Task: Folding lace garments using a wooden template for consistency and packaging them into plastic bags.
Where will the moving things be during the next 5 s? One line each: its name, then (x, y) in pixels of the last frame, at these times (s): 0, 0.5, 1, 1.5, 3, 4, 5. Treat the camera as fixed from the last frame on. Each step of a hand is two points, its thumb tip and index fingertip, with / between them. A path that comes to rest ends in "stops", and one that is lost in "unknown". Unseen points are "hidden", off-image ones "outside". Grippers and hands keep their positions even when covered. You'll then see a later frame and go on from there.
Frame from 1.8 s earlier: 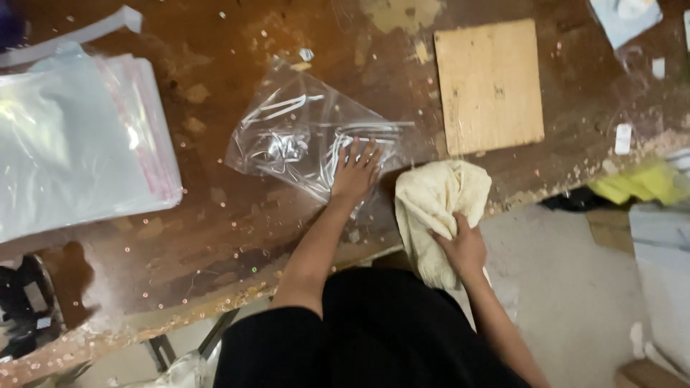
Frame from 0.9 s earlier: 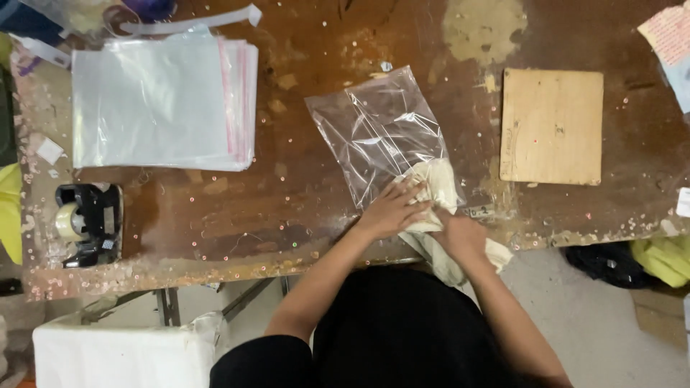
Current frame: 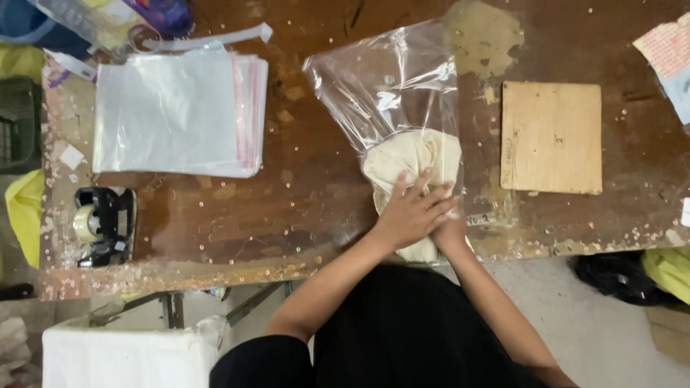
clear plastic bag: (397, 119) (413, 124) (393, 154) (420, 140) (415, 163) (406, 165) (429, 153)
cream lace garment: (413, 189) (420, 180) (412, 186) (420, 177) (411, 169) (404, 162) (427, 141)
left hand: (449, 213)/(452, 190) (411, 172)/(413, 171) (445, 204)/(447, 189) (371, 163)/(355, 145) (391, 151)/(386, 141) (359, 167)/(338, 172) (456, 180)/(457, 152)
right hand: (419, 210)/(430, 199) (418, 194)/(434, 178) (408, 196)/(418, 177) (420, 184)/(432, 165) (410, 170)/(417, 158) (384, 211)/(377, 190) (429, 188)/(421, 180)

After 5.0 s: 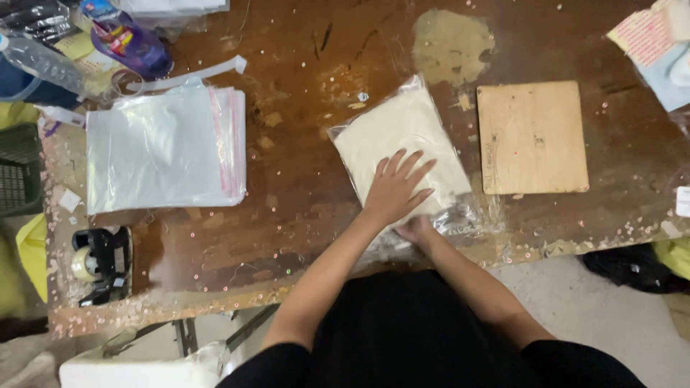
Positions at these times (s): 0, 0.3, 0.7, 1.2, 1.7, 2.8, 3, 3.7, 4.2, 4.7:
clear plastic bag: (404, 167) (410, 169) (411, 163) (410, 162) (407, 165) (404, 171) (402, 174) (389, 179) (389, 184) (390, 174)
cream lace garment: (401, 155) (408, 160) (410, 157) (408, 154) (406, 160) (402, 160) (399, 163) (389, 167) (389, 173) (390, 174)
left hand: (430, 193)/(430, 165) (444, 216)/(452, 195) (419, 233)/(430, 204) (414, 208)/(418, 196) (428, 260)/(430, 241) (366, 241)/(362, 237) (366, 245)/(368, 240) (338, 233)/(341, 236) (329, 253)/(339, 247) (339, 237)/(333, 232)
right hand: (408, 201)/(402, 191) (427, 219)/(417, 221) (430, 230)/(429, 221) (422, 225)/(426, 202) (408, 206)/(414, 179) (378, 248)/(374, 242) (372, 251)/(370, 244) (460, 304)/(458, 298) (445, 255)/(436, 246) (440, 236)/(444, 235)

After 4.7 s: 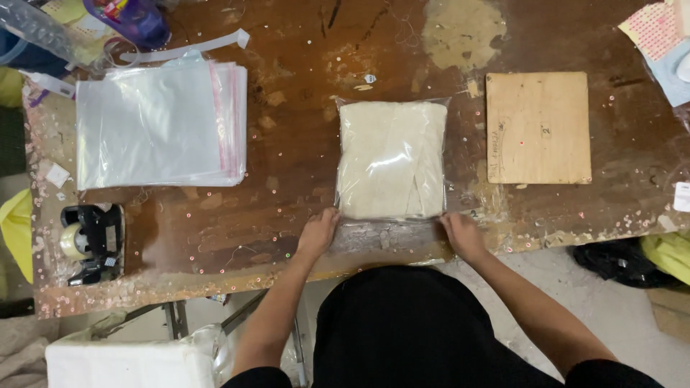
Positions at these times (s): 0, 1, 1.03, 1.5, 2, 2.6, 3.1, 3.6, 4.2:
clear plastic bag: (392, 160) (387, 145) (381, 150) (366, 162) (372, 157) hidden hidden hidden hidden
cream lace garment: (392, 160) (387, 147) (381, 151) (366, 164) (372, 157) hidden hidden hidden hidden
left hand: (338, 221)/(332, 216) (456, 221)/(458, 211) (454, 219)/(457, 207) (375, 185)/(368, 162) (368, 167)/(375, 154) (358, 147)/(359, 140) (393, 212)/(394, 192) (450, 332)/(472, 325) outside
right hand: (439, 224)/(443, 223) (391, 221)/(400, 213) (390, 223)/(398, 216) (384, 192)/(383, 170) (371, 217)/(365, 197) (362, 44)/(362, 21) (402, 231)/(396, 206) (466, 326)/(489, 321) outside

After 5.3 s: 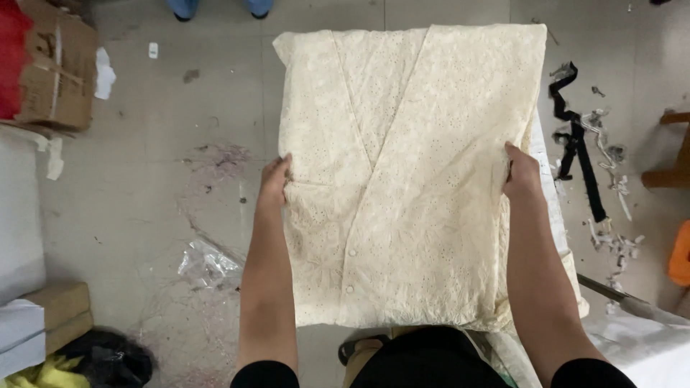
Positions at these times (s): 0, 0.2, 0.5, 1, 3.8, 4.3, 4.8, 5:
cream lace garment: (401, 178) (405, 177) (404, 177) (389, 177) outside outside outside outside
left hand: (289, 156)/(288, 161) (284, 144)/(281, 147) (273, 128)/(283, 136) (278, 126)/(279, 133) unknown
right hand: (507, 144)/(510, 147) (512, 133)/(516, 135) (510, 126)/(514, 126) (459, 137)/(470, 108) outside outside outside outside

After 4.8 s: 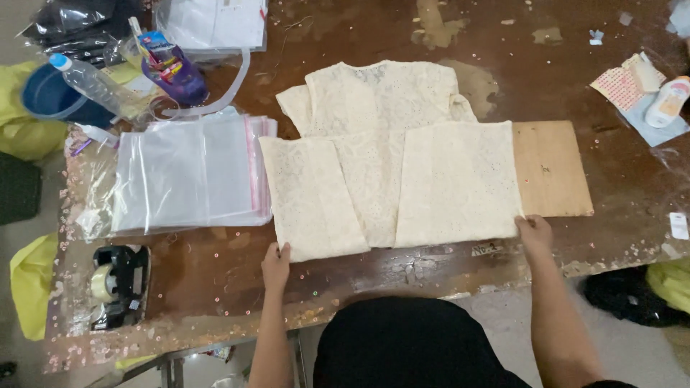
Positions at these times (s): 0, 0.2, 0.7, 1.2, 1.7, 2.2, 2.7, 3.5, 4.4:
cream lace garment: (388, 167) (388, 191) (389, 188) (391, 198) (390, 186) (395, 192) stops
wooden template board: (546, 169) (546, 169) (546, 169) (546, 169) (546, 169) (546, 169) (546, 169) (545, 166) (565, 116)
left hand: (285, 247)/(285, 251) (291, 271)/(285, 275) (386, 258)/(376, 234) (325, 165)/(326, 152) (318, 140)/(315, 136) (385, 240)/(384, 217) (385, 266)/(383, 244) (418, 281)/(420, 261) (398, 202)/(395, 189)
right hand: (515, 218)/(522, 220) (516, 244)/(522, 244) (396, 237)/(398, 218) (430, 153)/(428, 143) (437, 123)/(438, 116) (403, 242)/(404, 218) (398, 276)/(395, 252) (567, 198)/(586, 210) (604, 151)/(618, 157)

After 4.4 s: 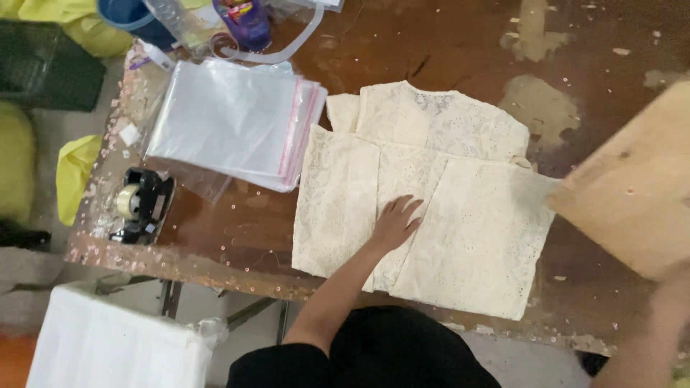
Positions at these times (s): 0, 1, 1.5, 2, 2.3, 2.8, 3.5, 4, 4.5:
cream lace garment: (423, 199) (423, 199) (423, 199) (432, 206) (450, 208) (441, 208) (449, 202) (456, 208) (456, 214)
wooden template board: (641, 183) (421, 127) stops
left hand: (421, 218)/(423, 203) (381, 151)/(370, 141) (300, 249)/(284, 244) (318, 265)/(321, 250) (362, 273)/(368, 264) (360, 243)/(350, 232) (349, 241)/(337, 208) (396, 259)/(393, 229) (372, 276)/(389, 269)
right hand: (672, 241)/(687, 253) (413, 184)/(419, 164) (380, 199)/(386, 183) (312, 184)/(321, 171) (402, 185)/(411, 179) (416, 189)/(427, 183) (337, 113)/(339, 109) (420, 143)/(427, 135) (393, 275)/(397, 270)

